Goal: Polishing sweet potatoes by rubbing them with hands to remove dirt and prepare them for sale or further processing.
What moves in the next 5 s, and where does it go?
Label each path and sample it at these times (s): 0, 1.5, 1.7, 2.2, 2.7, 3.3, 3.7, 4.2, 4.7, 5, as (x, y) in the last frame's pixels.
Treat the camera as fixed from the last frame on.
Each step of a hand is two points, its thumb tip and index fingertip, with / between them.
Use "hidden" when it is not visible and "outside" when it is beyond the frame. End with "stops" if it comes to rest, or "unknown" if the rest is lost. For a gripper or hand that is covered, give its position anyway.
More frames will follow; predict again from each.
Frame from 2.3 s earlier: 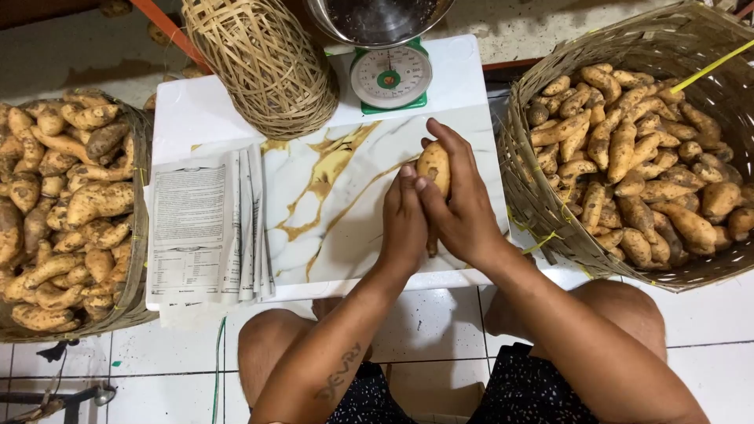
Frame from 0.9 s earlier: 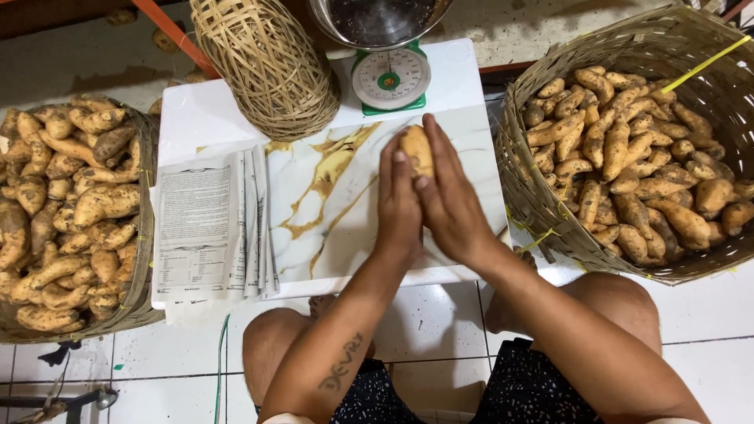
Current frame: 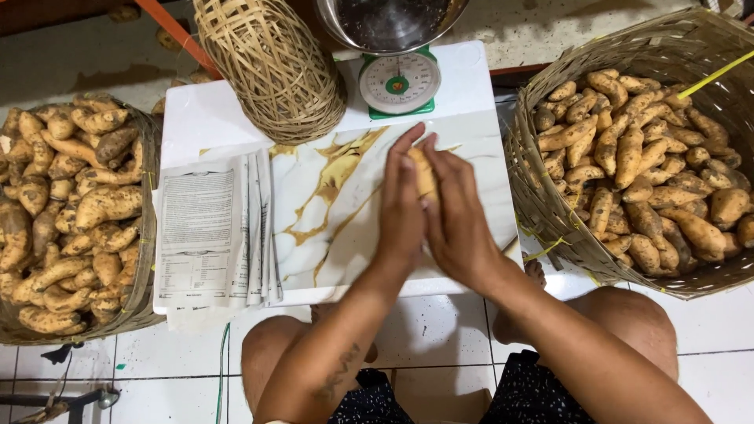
tapered yellow-orange sweet potato: (423, 183) (438, 192) (439, 189) (398, 182) (404, 182) (427, 184) (419, 181) (425, 183) (458, 188) (462, 167)
left hand: (392, 157)/(417, 133) (418, 164)/(430, 148) (441, 171)/(424, 137) (365, 159)/(396, 151) (386, 155)/(405, 166) (411, 157)/(428, 165) (415, 153)/(425, 160) (402, 157)/(420, 165) (472, 189)/(460, 173) (455, 184)/(435, 150)
right hand: (421, 205)/(421, 155) (441, 175)/(424, 169) (461, 163)/(431, 180) (406, 240)/(410, 177) (410, 239)/(406, 177) (421, 202)/(425, 142) (415, 214)/(421, 148) (419, 210)/(424, 141) (485, 148)/(463, 139) (488, 136)/(478, 133)

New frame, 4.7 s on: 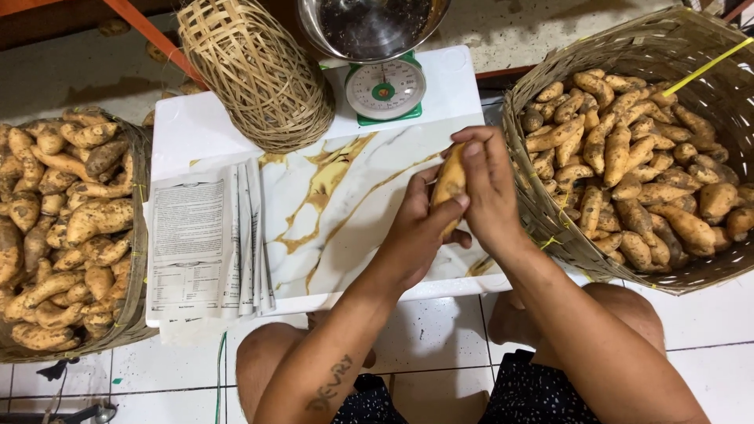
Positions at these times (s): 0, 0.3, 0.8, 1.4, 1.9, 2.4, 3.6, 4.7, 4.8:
tapered yellow-orange sweet potato: (449, 188) (452, 168) (410, 186) (409, 192) (408, 201) (427, 193) (424, 200) (424, 183) (431, 181)
left hand: (462, 189)/(451, 174) (446, 185)/(425, 151) (399, 158)/(392, 140) (398, 151)/(402, 143) (399, 152)/(406, 160) (449, 179)/(421, 150) (423, 166)/(428, 164) (404, 164)/(421, 138) (427, 175)/(427, 144)
right hand: (474, 149)/(453, 140) (477, 137)/(467, 134) (417, 215)/(412, 162) (416, 216)/(416, 166) (416, 218)/(414, 189) (459, 178)/(426, 195) (450, 187)/(424, 197) (428, 196)/(429, 135) (433, 191)/(429, 135)

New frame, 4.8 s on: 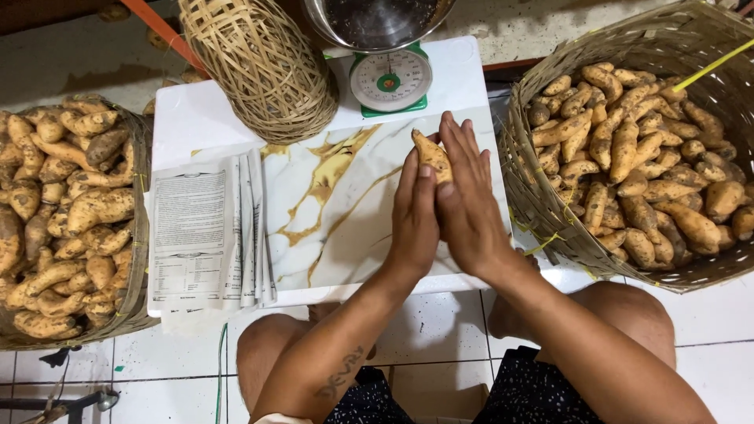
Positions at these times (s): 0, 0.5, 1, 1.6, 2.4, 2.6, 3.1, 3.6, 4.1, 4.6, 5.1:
tapered yellow-orange sweet potato: (437, 175) (437, 176) (433, 178) (428, 177) (441, 192) (434, 203) (428, 184) (431, 184) (440, 196) (442, 204) (438, 211)
left hand: (433, 169)/(434, 137) (428, 174)/(443, 149) (430, 163)/(431, 142) (416, 156)/(416, 128) (415, 148)/(427, 141) (421, 152)/(425, 156) (414, 154)/(420, 125) (418, 164)/(419, 129) (432, 192)/(447, 163) (432, 194)/(441, 178) (427, 194)/(447, 185)
right hand: (440, 186)/(436, 128) (430, 183)/(427, 125) (422, 209)/(424, 147) (432, 204)/(442, 140) (468, 172)/(425, 175) (460, 176)/(412, 187) (439, 182)/(415, 162) (438, 188)/(433, 133) (449, 163)/(418, 150) (452, 157)/(424, 172) (447, 163)/(416, 157)

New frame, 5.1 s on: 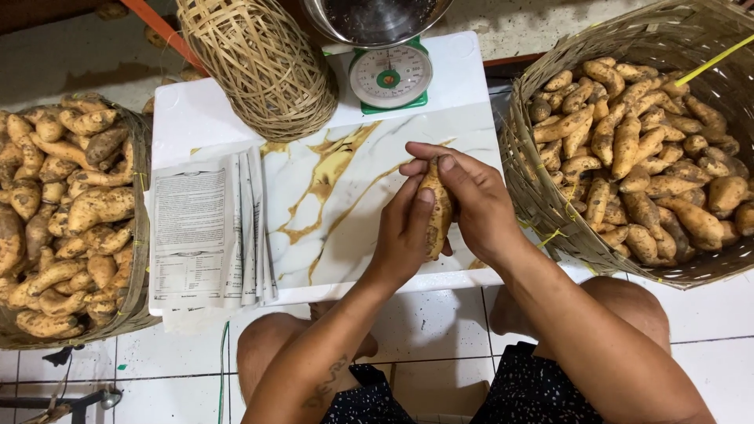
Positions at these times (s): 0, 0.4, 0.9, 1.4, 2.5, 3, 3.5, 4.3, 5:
left hand: (424, 189)/(445, 180) (426, 196)/(441, 180) (424, 200)/(447, 187) (430, 204)/(442, 188) (439, 204)/(442, 188) (433, 201)/(431, 183) (430, 203)/(427, 182) (420, 201)/(435, 176) (445, 210)/(427, 178)
right hand: (444, 158)/(413, 152) (431, 172)/(410, 152) (438, 194)/(422, 187) (430, 209)/(425, 163) (453, 171)/(451, 169) (453, 167)/(450, 167) (451, 175)/(447, 167) (451, 185)/(456, 172) (471, 181)/(419, 171)

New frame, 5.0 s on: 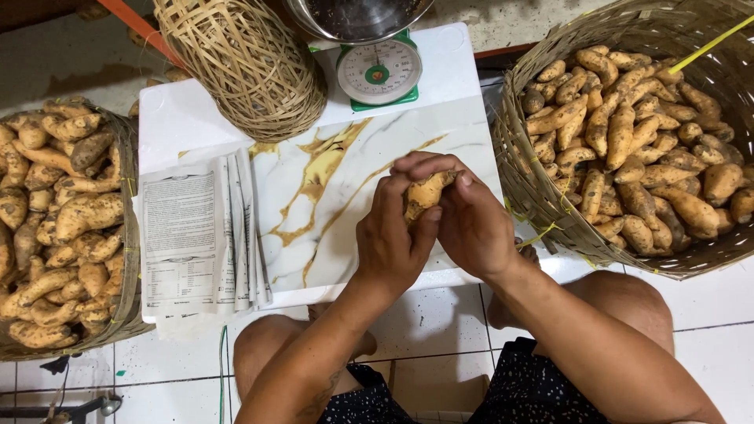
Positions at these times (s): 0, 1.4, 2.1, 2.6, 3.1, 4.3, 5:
tapered yellow-orange sweet potato: (425, 194) (426, 188) (437, 193) (436, 189) (447, 198) (406, 183) (405, 171)
left hand: (437, 208)/(417, 176) (447, 207)/(417, 168) (462, 211)/(427, 176) (457, 211)/(427, 169) (471, 225)/(442, 173) (372, 175)/(411, 159) (370, 156)/(394, 139)
right hand: (461, 179)/(409, 169) (456, 161)/(427, 144) (475, 147)/(429, 159) (451, 165)/(425, 147) (470, 154)/(443, 164) (399, 207)/(421, 125) (410, 190)/(418, 125)

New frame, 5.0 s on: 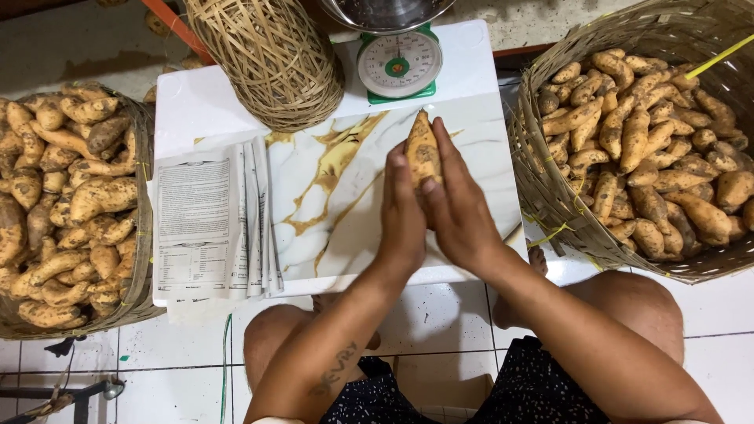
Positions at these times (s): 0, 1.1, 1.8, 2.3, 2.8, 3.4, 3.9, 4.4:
tapered yellow-orange sweet potato: (423, 165) (425, 180) (426, 185) (436, 177) (426, 176) (413, 161) (423, 170) (438, 170)
left hand: (389, 148)/(411, 133) (401, 149)/(417, 123) (409, 134)/(432, 141) (423, 157)/(428, 139) (397, 139)/(433, 111) (394, 156)/(412, 132) (407, 164)/(422, 141) (417, 163)/(430, 150)
right hand: (428, 184)/(439, 119) (435, 201)/(430, 143) (438, 194)/(428, 162) (440, 180)/(428, 152) (423, 205)/(430, 137) (413, 222)/(414, 155) (420, 202)/(426, 137) (437, 182)/(449, 120)

